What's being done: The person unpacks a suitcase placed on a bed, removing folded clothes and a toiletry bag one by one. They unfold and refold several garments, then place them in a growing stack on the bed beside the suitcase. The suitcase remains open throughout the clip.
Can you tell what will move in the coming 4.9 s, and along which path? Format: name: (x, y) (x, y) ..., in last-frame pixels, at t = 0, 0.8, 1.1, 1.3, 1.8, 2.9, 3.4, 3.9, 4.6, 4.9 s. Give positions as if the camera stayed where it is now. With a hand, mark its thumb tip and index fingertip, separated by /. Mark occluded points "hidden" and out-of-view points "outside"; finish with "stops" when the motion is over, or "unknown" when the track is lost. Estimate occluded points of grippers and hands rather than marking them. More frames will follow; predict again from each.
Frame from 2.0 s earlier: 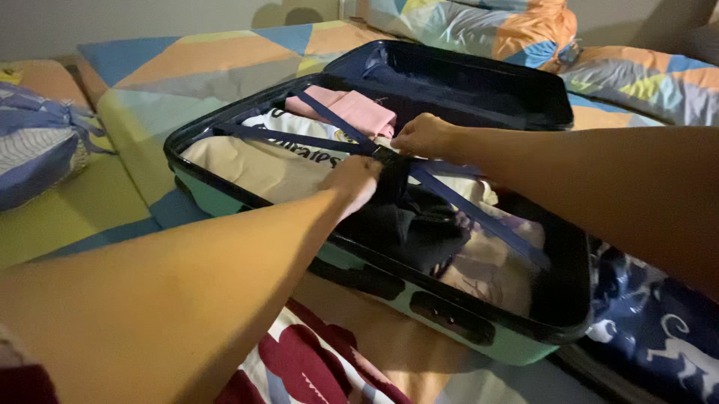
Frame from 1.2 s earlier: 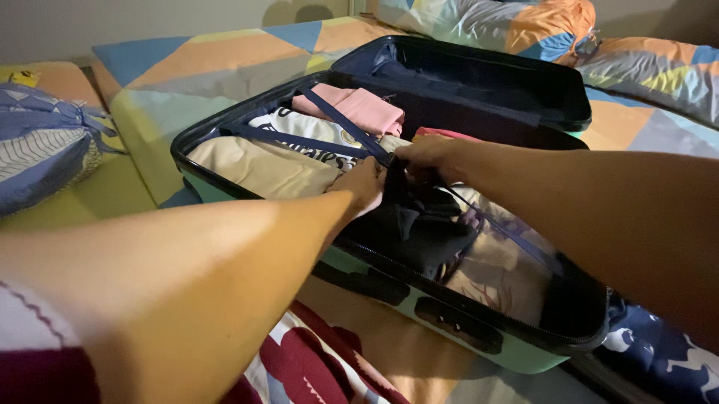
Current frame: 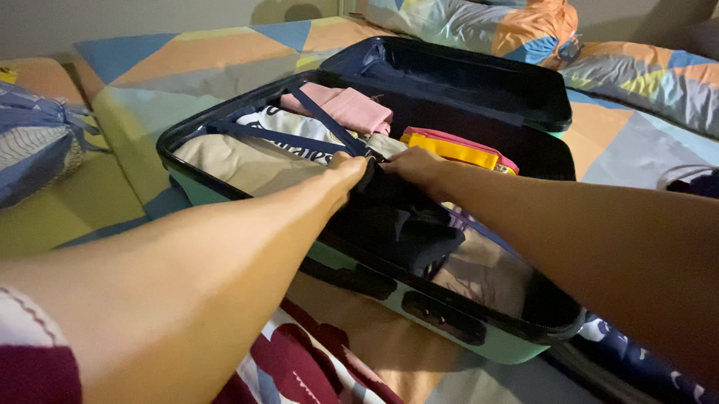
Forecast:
pink and yellow toiletry bag: (458, 151) (458, 151) (458, 151) (458, 151) (458, 151) (458, 151) (458, 151) (483, 173) (546, 127) hidden
navy suitcase strap with buckle: (470, 222) (480, 235) (484, 245) (485, 246) (485, 210) (544, 240) hidden hidden hidden hidden
left hand: (366, 163)/(362, 172) (380, 160)/(380, 175) (366, 149)/(377, 166) (353, 150)/(367, 164) (393, 145)/(372, 159) (460, 289)/(438, 247) (474, 272)/(439, 254) (474, 264)/(441, 246) (477, 260)/(441, 246) (480, 266)/(444, 250)
right hand: (382, 169)/(380, 174) (378, 172)/(374, 181) (398, 176)/(390, 179) (405, 180)/(397, 183) (485, 147)/(488, 158) (567, 243)/(541, 242) (517, 193)/(525, 144) (489, 202)/(482, 151) (517, 150)/(529, 121) (533, 140)/(548, 85)

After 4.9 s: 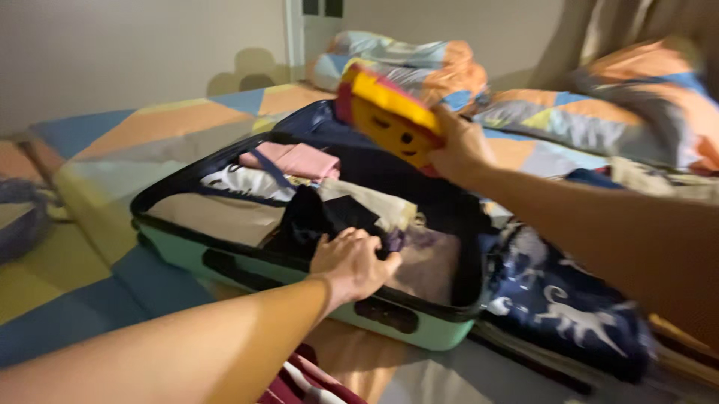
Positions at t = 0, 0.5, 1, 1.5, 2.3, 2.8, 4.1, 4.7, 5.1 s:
pink and yellow toiletry bag: (391, 119) (431, 179) (523, 249) (520, 324) outside outside (455, 377) stops
black folded garment: (331, 219) (331, 219) (331, 219) (331, 219) (331, 219) (331, 219) (338, 231) (312, 224) (326, 228)
navy suitcase strap with buckle: (270, 180) (270, 180) (270, 180) (270, 180) (270, 180) (270, 180) (270, 180) (270, 180) (283, 185)
left hand: (399, 254)/(377, 249) (350, 186)/(395, 222) (400, 174)/(505, 217) (455, 303)/(505, 313) (416, 341)/(400, 368) (399, 330)/(377, 328) (326, 208)/(304, 205) (234, 211)/(228, 195) (284, 210)/(291, 190)
right hand: (428, 156)/(431, 117) (484, 223)/(493, 165) (625, 269)/(615, 206) outside/(644, 280) outside outside (371, 207)/(380, 188) (341, 248)/(359, 210) (349, 247)/(361, 213)

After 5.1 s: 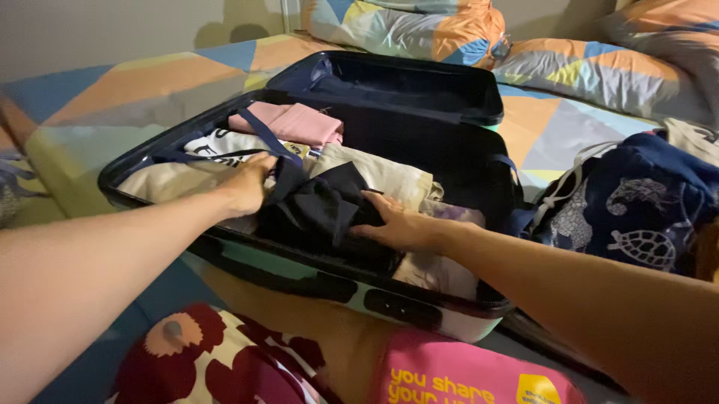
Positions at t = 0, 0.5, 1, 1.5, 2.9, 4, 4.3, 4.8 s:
black folded garment: (326, 211) (319, 202) (322, 209) (333, 213) (413, 191) (685, 318) outside outside
navy suitcase strap with buckle: (275, 157) (238, 96) (220, 108) stops
left hand: (276, 188)/(284, 164) (296, 143)/(295, 144) (304, 129)/(290, 173) (293, 211)/(293, 201) (372, 135)/(368, 157) (678, 274)/(683, 284) outside (603, 284)/(624, 332)
right hand: (353, 233)/(366, 192) (361, 219)/(368, 193) (351, 189)/(382, 177) (353, 179)/(377, 183) (454, 137)/(438, 148) (692, 259)/(669, 276) outside/(701, 257) outside

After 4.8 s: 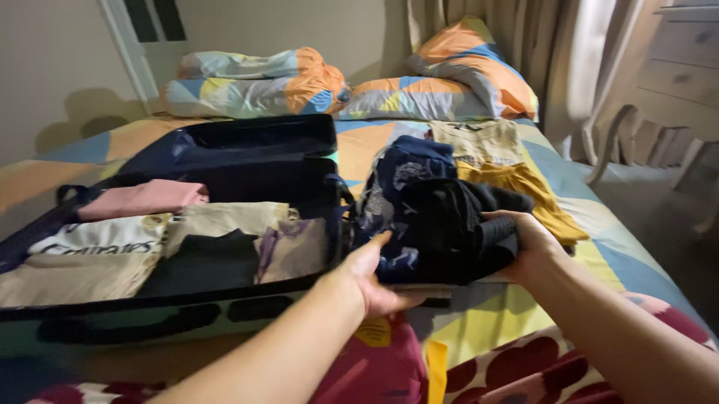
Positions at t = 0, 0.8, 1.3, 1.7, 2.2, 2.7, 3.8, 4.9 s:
black folded garment: (463, 230) (436, 254) (425, 225) (415, 200) (413, 183) (409, 171) (404, 226) (441, 282)
clothes stack topped with navy animal-print garment: (402, 202) (409, 184) (398, 165) (393, 150) (398, 135) (397, 128) (389, 155) (389, 155)
left hand: (392, 231)/(417, 258) (368, 245)/(379, 262) (367, 230)/(368, 254) (367, 209)/(366, 230) (362, 194)/(361, 213) (360, 191)/(360, 209) (349, 260)/(338, 203) (391, 195)/(385, 206)
right hand: (481, 214)/(469, 216) (453, 241)/(431, 254) (437, 217)/(417, 228) (426, 194)/(411, 206) (423, 182)/(417, 197) (418, 172)/(410, 185) (419, 213)/(404, 220) (446, 229)/(440, 240)

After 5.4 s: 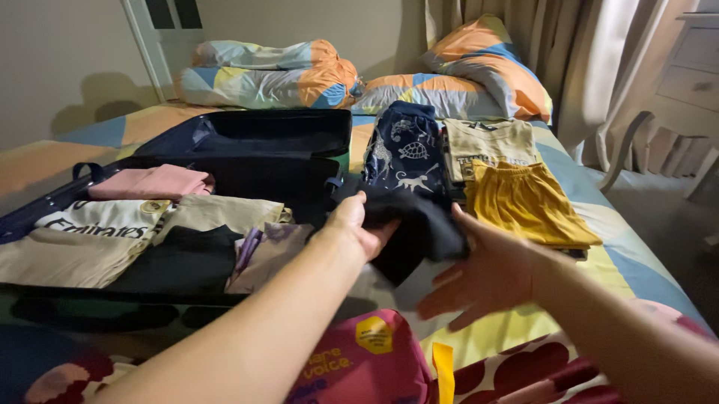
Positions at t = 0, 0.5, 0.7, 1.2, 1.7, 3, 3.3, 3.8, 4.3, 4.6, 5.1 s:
black folded garment: (402, 228) (422, 190) (414, 257) (419, 268) (388, 284) stops
black folded garment: (182, 261) (182, 261) (182, 261) (182, 261) (189, 255) (311, 172) (306, 188) (354, 133) (375, 377) (375, 352) (390, 354)
left hand: (365, 193)/(390, 195) (391, 189)/(399, 194) (375, 267)/(363, 262) (382, 264)/(385, 268) (220, 283)/(214, 273) (304, 109)/(297, 111) (288, 108)/(337, 148) (333, 67)/(355, 83) outside (325, 317)/(343, 319) (332, 314)/(323, 291)
right hand: (457, 208)/(423, 280) (453, 210)/(449, 205) (457, 271)/(455, 257) (446, 295)/(458, 277) (265, 257)/(260, 234) (326, 118)/(314, 128) (363, 101)/(347, 113) (408, 42)/(387, 52) (456, 391)/(438, 362) (420, 307)/(407, 309) (416, 315)/(432, 266)

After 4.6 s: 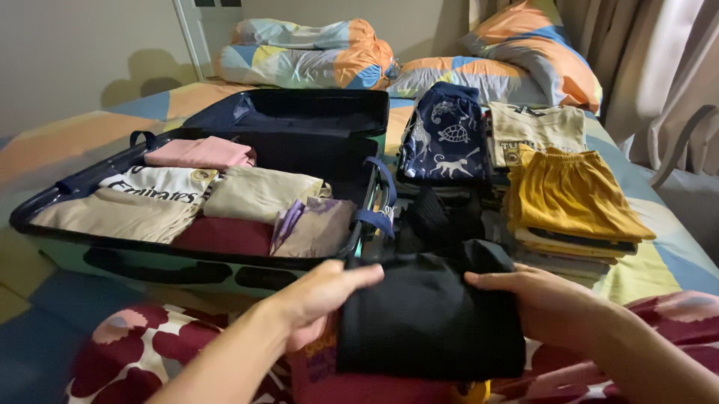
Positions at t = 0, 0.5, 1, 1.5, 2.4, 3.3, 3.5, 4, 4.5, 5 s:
black folded garment: (427, 314) (435, 322) (417, 293) (484, 203) (460, 242) (437, 239) (443, 244) stops
beige folded garment: (262, 194) (262, 194) (262, 194) (262, 194) (262, 194) (262, 194) (262, 194) (268, 190) (267, 191) (248, 186)
left hand: (377, 280)/(392, 285) (379, 282)/(370, 261) (391, 236)/(405, 256) (425, 185)/(467, 207) (416, 227)/(404, 213) (423, 250)/(391, 241) (403, 210)/(404, 219) (280, 211)/(273, 216) (269, 199)/(271, 205) (271, 186)/(278, 195)
right hand: (469, 278)/(453, 283) (458, 291)/(476, 246) (422, 320)/(415, 282) (512, 179)/(496, 181) (495, 266)/(501, 265) (460, 251)/(477, 225) (424, 270)/(420, 245) (420, 269)/(433, 241) (380, 185)/(382, 186) (277, 215)/(261, 175)

